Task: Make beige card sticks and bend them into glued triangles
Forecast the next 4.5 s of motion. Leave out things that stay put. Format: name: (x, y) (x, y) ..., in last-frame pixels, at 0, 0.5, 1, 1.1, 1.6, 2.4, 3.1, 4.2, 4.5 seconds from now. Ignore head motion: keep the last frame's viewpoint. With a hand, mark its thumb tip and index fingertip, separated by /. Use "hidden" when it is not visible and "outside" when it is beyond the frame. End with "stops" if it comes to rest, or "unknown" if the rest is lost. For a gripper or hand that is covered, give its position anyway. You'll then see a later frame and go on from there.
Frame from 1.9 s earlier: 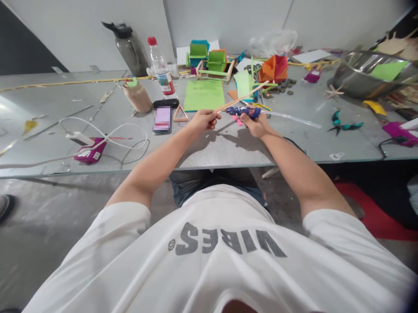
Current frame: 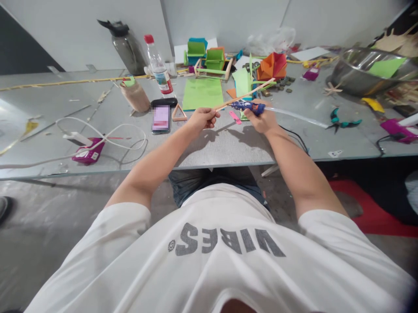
beige card stick: (242, 96) (243, 91) (245, 95) (246, 95) (250, 89) (249, 87) (253, 98) stops
blue hot glue gun: (249, 107) (291, 82) (304, 109) (302, 111) (308, 114) stops
left hand: (216, 111)/(217, 117) (215, 110)/(217, 114) (217, 112)/(219, 118) (217, 113)/(219, 119) (216, 112)/(218, 117) (216, 112)/(218, 117) (218, 116)/(219, 122) (221, 120)/(220, 125) (224, 124)/(223, 126)
right hand: (241, 110)/(251, 114) (283, 81)/(282, 94) (311, 120)/(309, 110) (310, 119)/(310, 109) (252, 71)/(252, 93) (295, 87)/(296, 83) (246, 97)/(253, 101) unknown

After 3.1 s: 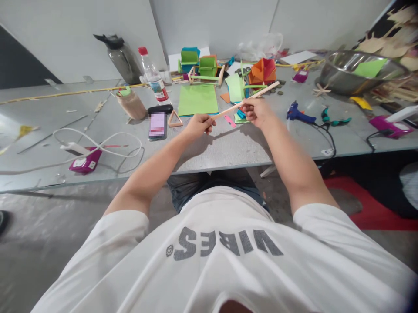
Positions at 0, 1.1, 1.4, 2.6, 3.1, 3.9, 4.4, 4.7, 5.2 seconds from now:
beige card stick: (245, 102) (244, 105) (243, 102) (246, 93) (247, 91) (241, 94) (235, 106) (231, 112) (222, 123)
left hand: (213, 120)/(214, 126) (215, 124)/(215, 129) (219, 127)/(218, 130) (217, 127)/(218, 133) (217, 129)/(218, 133) (218, 128)/(217, 134) (219, 129)/(218, 133) (219, 130)/(217, 134) (222, 127)/(216, 135)

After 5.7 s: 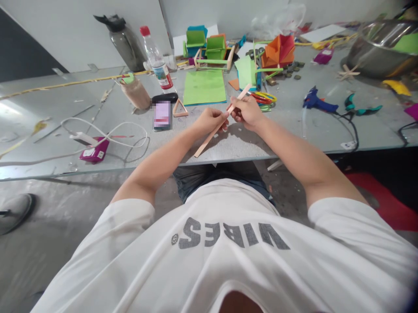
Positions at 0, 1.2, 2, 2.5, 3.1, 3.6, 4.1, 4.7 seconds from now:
beige card stick: (223, 121) (236, 109) (262, 92) (263, 91) (263, 90) (260, 84) (263, 84) (263, 86)
left hand: (232, 112)/(226, 124) (232, 118)/(226, 124) (230, 122)/(224, 122) (222, 114)/(224, 113) (224, 115)/(222, 120) (225, 108)/(228, 116) (228, 114)/(226, 120) (226, 116)/(222, 119)
right hand: (223, 94)/(230, 109) (237, 78)/(249, 97) unknown

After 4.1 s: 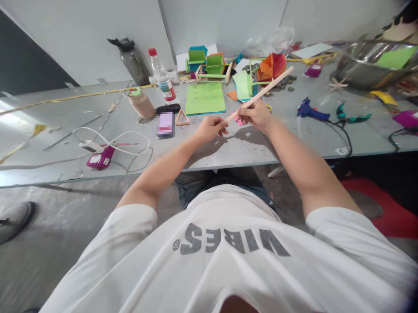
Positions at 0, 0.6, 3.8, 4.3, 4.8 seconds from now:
beige card stick: (258, 96) (258, 98) (267, 91) (265, 92) (268, 91)
right hand: (230, 110)/(240, 112) (223, 120)/(231, 119) (231, 109)/(239, 111) (229, 108)/(239, 112) (225, 117)/(234, 116)

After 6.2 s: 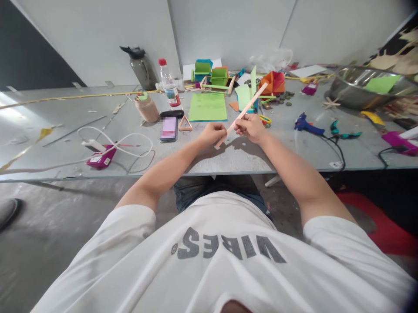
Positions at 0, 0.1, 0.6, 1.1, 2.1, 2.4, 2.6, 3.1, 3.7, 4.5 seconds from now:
beige card stick: (242, 115) (240, 115) (237, 125) (238, 124) (233, 139) (228, 141) (218, 147) (213, 160) (213, 163) (213, 158)
left hand: (226, 134)/(225, 136) (228, 133)/(227, 135) (230, 136)/(225, 138) (230, 131)/(231, 127) (204, 133)/(211, 133) (195, 135)/(204, 139) (191, 144)/(194, 145) (206, 178)/(209, 174) (207, 182)/(210, 183) (210, 170)/(213, 171)
right hand: (228, 123)/(236, 123) (227, 124)/(235, 124) (238, 108)/(247, 117) (246, 107)/(257, 114) (245, 141)/(243, 139) (242, 142)/(241, 142) (239, 148)/(242, 144) (219, 173)/(214, 166) (221, 170)/(211, 171) (218, 165)/(212, 170)

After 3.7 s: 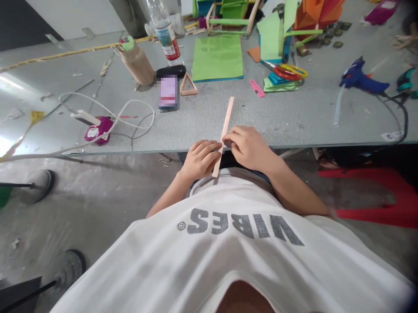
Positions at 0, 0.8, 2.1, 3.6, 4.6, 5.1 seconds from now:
beige card stick: (224, 136) (224, 130) (226, 131) (228, 136) (229, 141) (228, 144)
left hand: (217, 158)/(220, 159) (221, 145)/(223, 146) (218, 144)/(223, 133) (221, 149)/(229, 147) (223, 148)/(234, 144) (223, 147)/(227, 151)
right hand: (234, 144)/(222, 145) (230, 139)/(222, 144) (229, 142)/(222, 147) (229, 127)/(236, 116) (238, 135)/(250, 129) (241, 146)/(251, 140)

